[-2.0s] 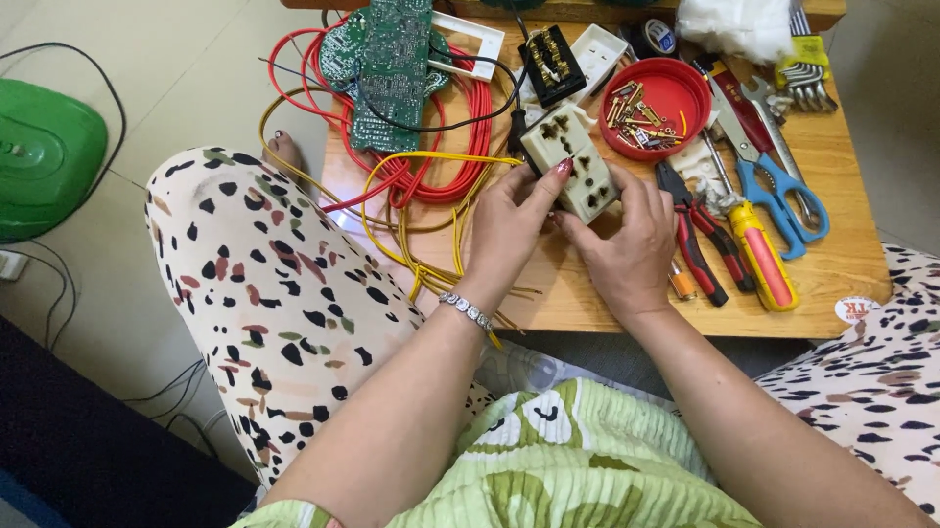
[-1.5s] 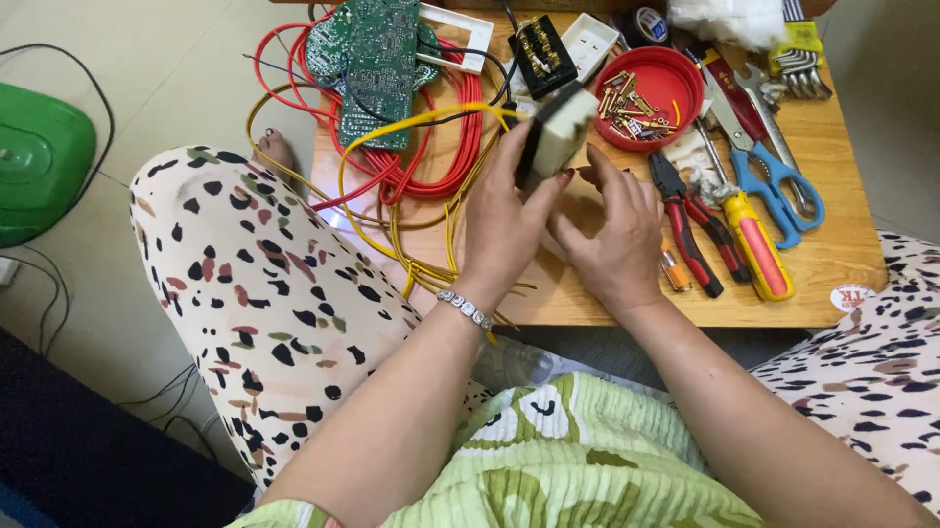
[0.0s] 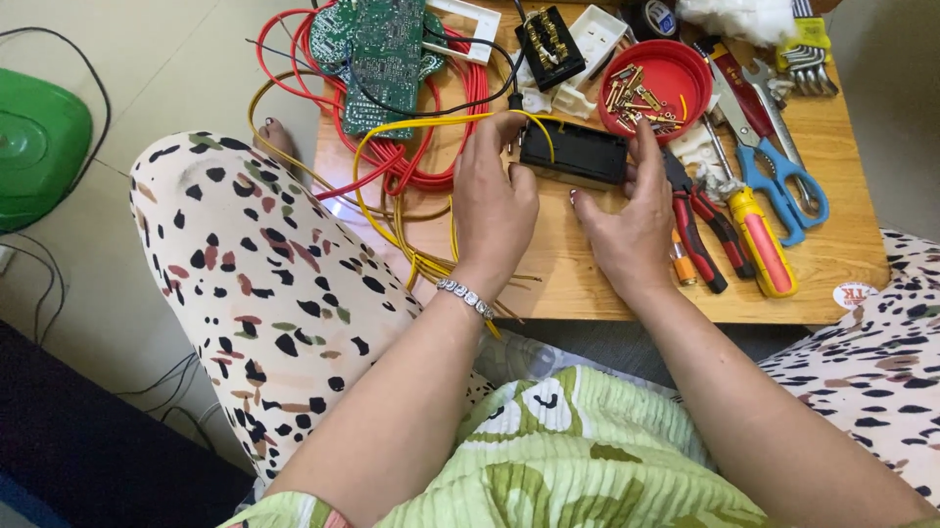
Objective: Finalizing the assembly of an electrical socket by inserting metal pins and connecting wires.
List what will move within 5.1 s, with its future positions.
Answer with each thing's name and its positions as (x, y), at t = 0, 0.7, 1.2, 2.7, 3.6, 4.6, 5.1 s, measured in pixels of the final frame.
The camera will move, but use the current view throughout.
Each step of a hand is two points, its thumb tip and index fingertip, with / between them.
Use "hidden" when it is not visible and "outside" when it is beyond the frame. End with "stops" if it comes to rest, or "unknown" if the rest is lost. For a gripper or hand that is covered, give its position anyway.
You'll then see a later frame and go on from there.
white and black socket box: (574, 153) (570, 160) (576, 159) (534, 118) (489, 88) (459, 90) (484, 103)
left hand: (516, 175)/(523, 116) (525, 183)/(522, 137) (535, 187)/(541, 147) (539, 141)/(509, 138) (492, 113)/(475, 106) (477, 121)/(435, 108) (505, 149)/(471, 116)
right hand: (576, 199)/(646, 121) (571, 201)/(636, 129) (569, 195)/(626, 132) (603, 172)/(616, 146) (586, 181)/(592, 164) (579, 181)/(584, 168) (565, 199)/(569, 181)

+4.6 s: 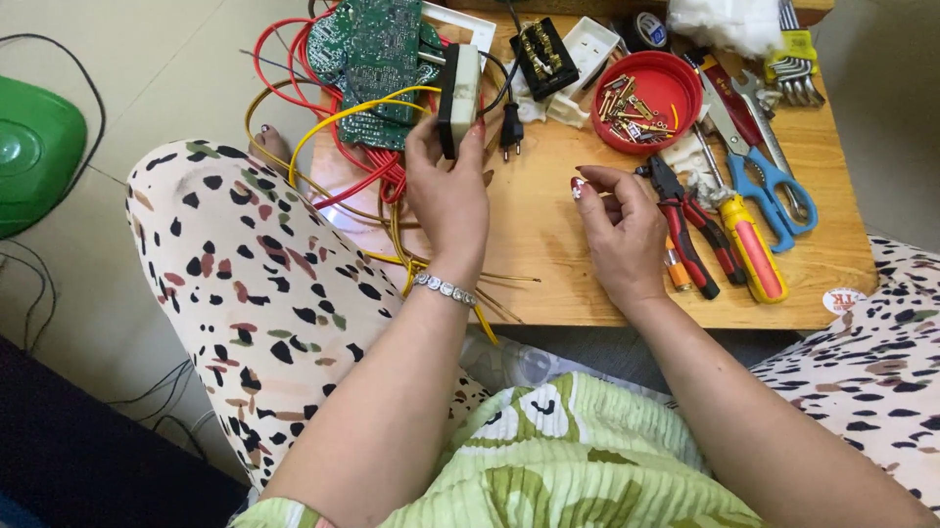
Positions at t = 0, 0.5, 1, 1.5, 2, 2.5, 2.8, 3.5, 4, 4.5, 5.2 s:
white and black socket box: (458, 97) (483, 109) (495, 110) stops
yellow twin lead wire of the socket: (292, 173) (292, 173) (292, 173) (292, 173) (292, 173) (292, 173) (292, 173) (292, 173) (352, 208) (360, 209) (401, 245)
long yellow twin wire: (486, 327) (486, 327) (486, 327) (490, 322) (518, 296) (527, 284) (527, 284) (541, 290) (545, 291) (548, 287) (553, 289)
left hand: (476, 128)/(435, 114) (504, 154)/(470, 122) (499, 229)/(458, 194) (509, 211)/(488, 189) (586, 188)/(576, 175) (532, 152)/(525, 142) (522, 152)/(513, 160) (491, 153)/(491, 172) (439, 204)/(429, 192) (458, 220)/(466, 212) (547, 244)/(555, 238)
right hand: (577, 187)/(582, 174) (563, 204)/(567, 187) (564, 203)/(565, 191) (564, 200)/(565, 188) (604, 171)/(592, 167) (579, 182)/(597, 163) (563, 197)/(573, 175) (533, 224)/(547, 219) (548, 216)/(564, 209) (550, 216)/(561, 211) (559, 215)/(560, 206)

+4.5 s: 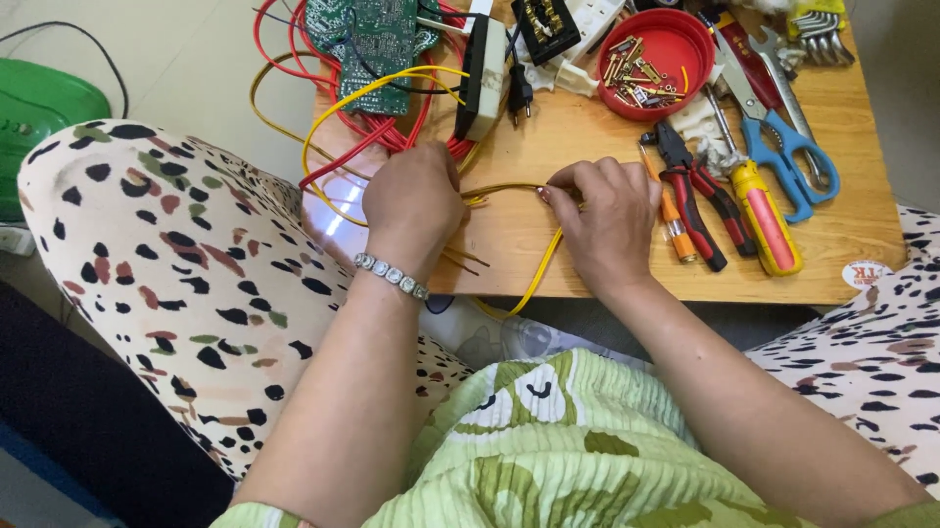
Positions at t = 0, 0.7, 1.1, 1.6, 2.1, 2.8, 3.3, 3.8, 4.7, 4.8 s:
yellow twin lead wire of the socket: (319, 191) (346, 227) (330, 227) (332, 203) (320, 188) (342, 180) (384, 194) (362, 202) (349, 187) (349, 185)
long yellow twin wire: (542, 267) (547, 268) (544, 268) (524, 281) (529, 279) (482, 268) (499, 265) (497, 261) (536, 248) (536, 248)
left hand: (447, 200)/(456, 191) (539, 223)/(548, 216) (527, 216)/(539, 212) (542, 192)/(538, 206) (550, 180)/(534, 199) (516, 171)/(530, 193) (551, 150)/(550, 153) (609, 148)/(601, 138) (528, 267)/(497, 209) (530, 259)/(511, 188)
right hand: (544, 193)/(554, 187) (552, 191)/(553, 182) (565, 226)/(558, 206) (557, 246)/(557, 235) (565, 246)/(562, 234) (547, 198)/(569, 172) (561, 209)/(559, 197) (532, 237)/(529, 233) (561, 192)/(563, 193) (560, 190)/(565, 190)

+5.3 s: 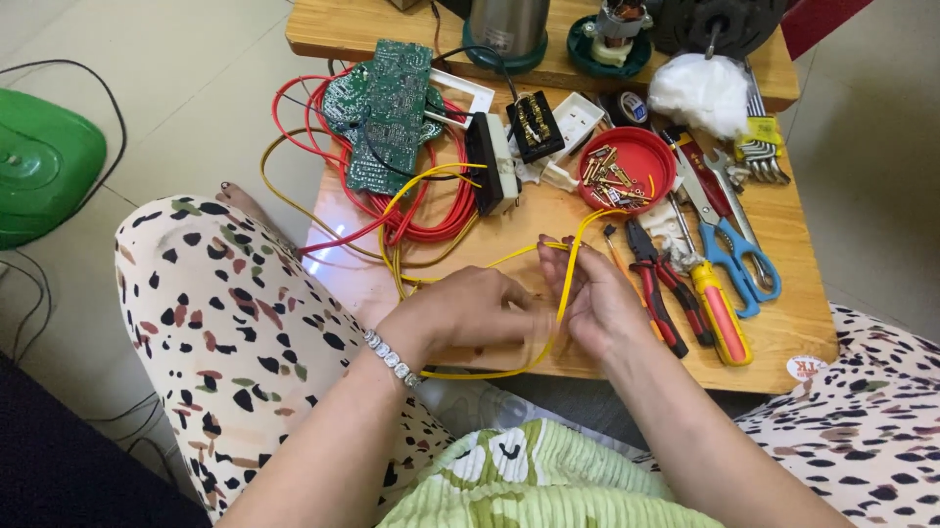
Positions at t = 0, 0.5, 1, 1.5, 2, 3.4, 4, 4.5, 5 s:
yellow twin lead wire of the socket: (391, 267) (399, 272) (390, 268) (381, 275) (390, 245) (442, 277) (402, 232) (403, 222) (400, 233)
long yellow twin wire: (560, 315) (559, 319) (487, 306) (536, 230) (627, 231) stops
left hand: (535, 332)/(526, 325) (566, 347)/(546, 337) (526, 219)/(539, 184) (529, 223)/(541, 211) (508, 284)/(501, 276) (460, 238)/(465, 228) (474, 297)/(477, 282) (488, 248)/(489, 235) (485, 306)/(484, 295)
right hand: (573, 245)/(571, 245) (577, 249)/(581, 253) (540, 266)/(534, 259) (536, 264)/(529, 255) (590, 234)/(586, 227) (519, 251)/(523, 257) (528, 259)/(538, 254) (530, 259)/(534, 259) (538, 254)/(533, 258)

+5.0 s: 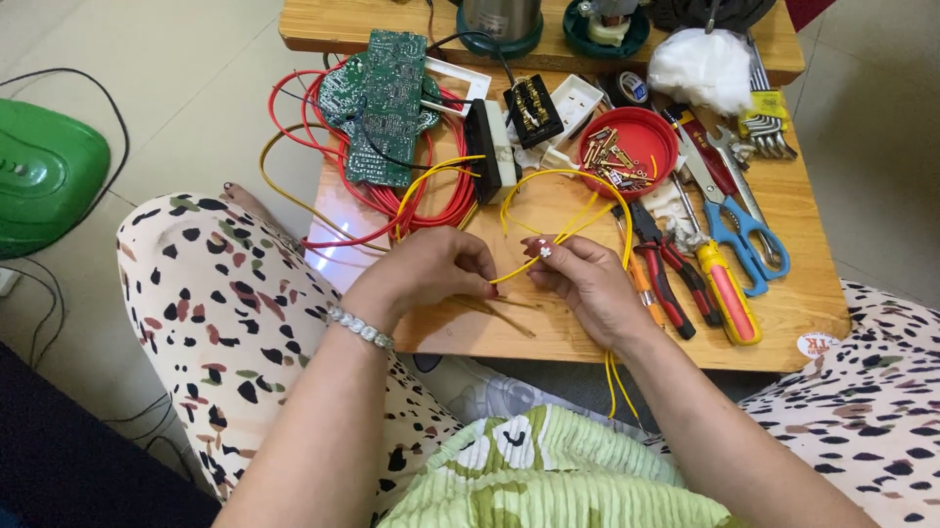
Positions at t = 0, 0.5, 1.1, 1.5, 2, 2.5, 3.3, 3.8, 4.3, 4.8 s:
yellow twin lead wire of the socket: (399, 227) (402, 243) (401, 251) (402, 254) (399, 253) (411, 259) stops
long yellow twin wire: (627, 217) (627, 217) (623, 196) (630, 221) (577, 248) (564, 295) stops
left hand: (488, 297)/(486, 287) (521, 287)/(526, 278) (530, 229)/(536, 212) (524, 217)/(532, 192) (524, 205)/(522, 175) (552, 226)/(551, 213) (548, 233)/(555, 227) (561, 238)/(558, 224) (544, 226)/(545, 223) (546, 224)/(544, 224)
right hand: (539, 243)/(535, 247) (549, 235)/(547, 251) (598, 246)/(621, 203) (611, 243)/(634, 204) (570, 251)/(576, 244) (603, 203)/(583, 198) (577, 205)/(579, 205) (564, 204)/(570, 208) (593, 208)/(591, 199) (619, 206)/(625, 197)

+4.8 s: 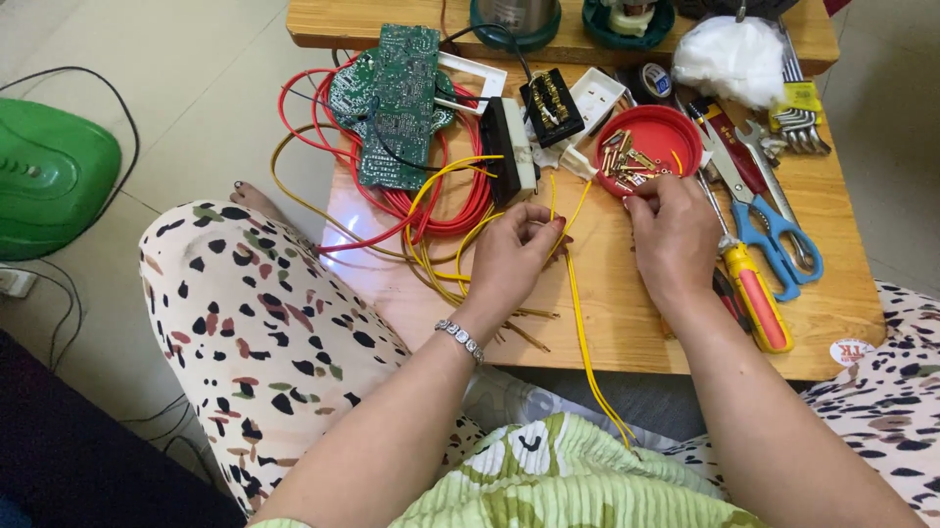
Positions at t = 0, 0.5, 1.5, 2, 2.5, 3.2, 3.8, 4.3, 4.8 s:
red round lid holding brass pins: (648, 153) (619, 211) (604, 195) stops
small brass pin: hidden hidden hidden hidden hidden hidden hidden (606, 175) (566, 196)
left hand: (556, 225)/(553, 225) (539, 208)/(537, 207) (558, 230)/(555, 213) (555, 225)/(549, 204) (552, 228)/(549, 210) (552, 230)/(554, 214) (556, 235)/(556, 217) (543, 222)/(547, 208) (560, 216)/(557, 203)
right hand: (629, 205)/(636, 196) (603, 266)/(611, 256) (616, 210)/(613, 201) (607, 194)/(601, 185) (590, 194)/(596, 176) (593, 198)/(596, 190) (596, 194)/(599, 188) (623, 185)/(614, 174) (572, 222)/(564, 208)

